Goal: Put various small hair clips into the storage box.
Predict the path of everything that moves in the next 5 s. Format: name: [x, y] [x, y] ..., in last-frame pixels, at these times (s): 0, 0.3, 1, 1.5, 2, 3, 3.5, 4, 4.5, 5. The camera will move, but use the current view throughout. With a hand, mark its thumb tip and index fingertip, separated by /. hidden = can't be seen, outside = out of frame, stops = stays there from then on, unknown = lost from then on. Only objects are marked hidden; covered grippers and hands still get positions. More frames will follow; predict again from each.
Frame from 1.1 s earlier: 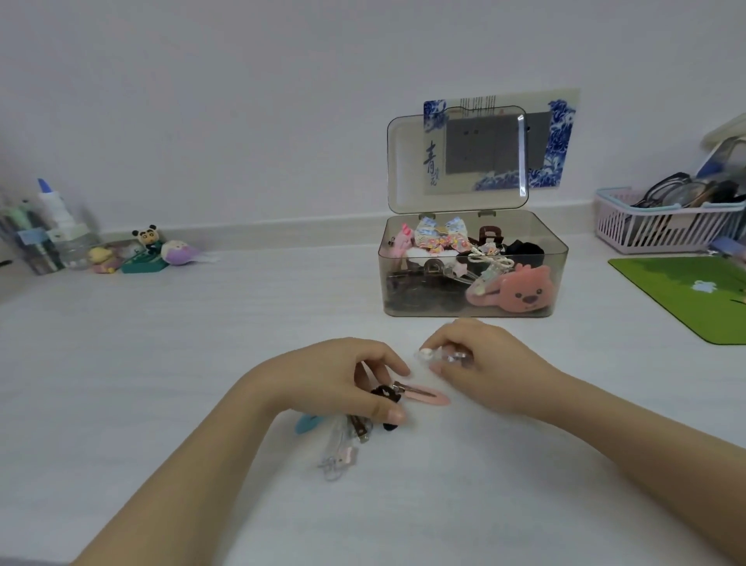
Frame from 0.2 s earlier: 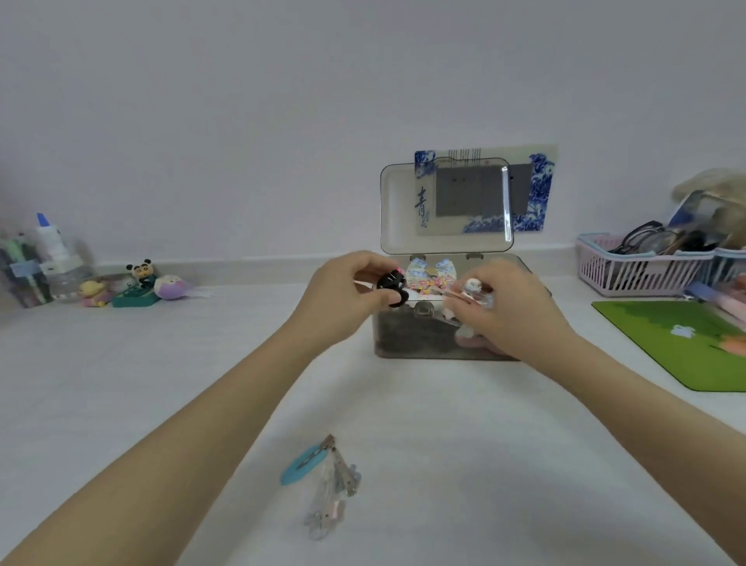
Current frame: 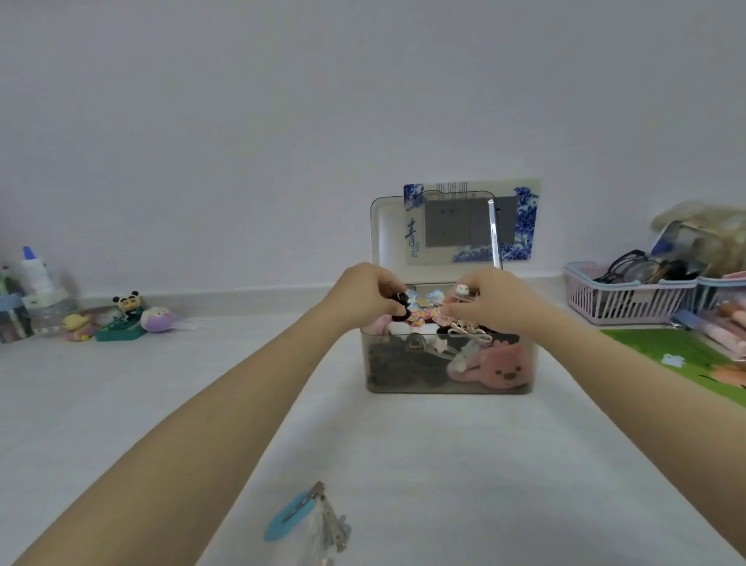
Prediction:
black hair clip: [400, 306] [392, 326] hidden hidden hidden hidden hidden hidden hidden hidden
clear hair clip with white ornament: [463, 293] [443, 309] [407, 306] hidden hidden hidden hidden hidden hidden hidden
blue oval hair clip with sheer bow: [293, 515] [293, 515] [293, 515] [293, 515] [293, 515] [319, 503] [318, 491] [345, 429] [399, 282] [418, 305]
thin metal hair clip: [335, 526] [335, 526] [335, 526] [335, 526] [335, 526] [344, 499] [362, 473] [392, 443] [454, 297] [449, 319]
left hand: [403, 311]/[406, 293] [397, 325]/[402, 324] [388, 294]/[401, 297] [359, 304]/[380, 305] [356, 321]/[371, 319] [312, 513]/[329, 463] [308, 504]/[325, 475] [341, 443]/[344, 442] [399, 294]/[399, 290] [419, 312]/[418, 314]
right hand: [438, 306]/[452, 307] [425, 327]/[458, 325] [410, 311]/[397, 306] [382, 323]/[384, 312] [397, 324]/[387, 319] [344, 509]/[325, 495] [376, 473]/[362, 470] [411, 435]/[397, 442] [466, 291]/[456, 294] [459, 314]/[452, 320]

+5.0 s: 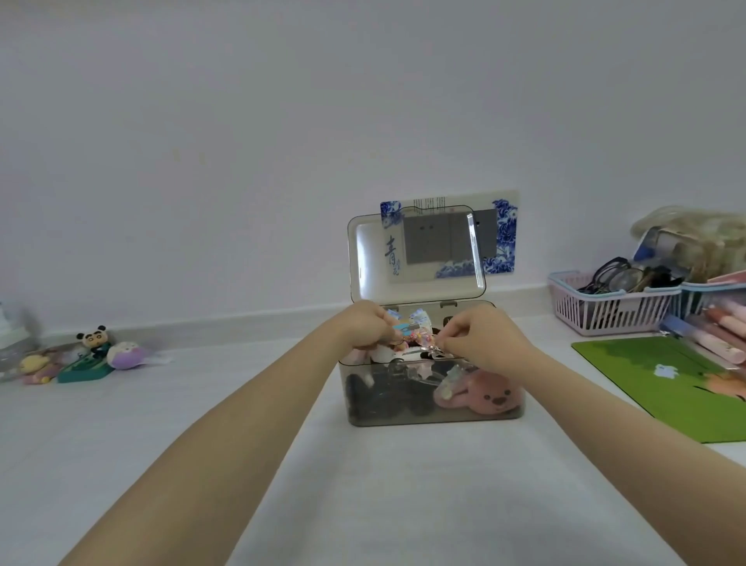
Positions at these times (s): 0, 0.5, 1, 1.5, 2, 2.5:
translucent storage box lid: [416, 256] [416, 256] [417, 256] [414, 252] [417, 261] [425, 290]
blue oval hair clip with sheer bow: [400, 329] [396, 344] [383, 351] stops
left hand: [400, 337]/[399, 339] [399, 345]/[395, 340] [365, 277]/[355, 279] [345, 257]/[365, 266] [318, 268]/[348, 280] [323, 298]/[346, 301]
right hand: [442, 337]/[435, 344] [448, 334]/[439, 338] [470, 277]/[484, 262] [490, 247]/[485, 263] [528, 244]/[496, 275] [515, 274]/[492, 290]

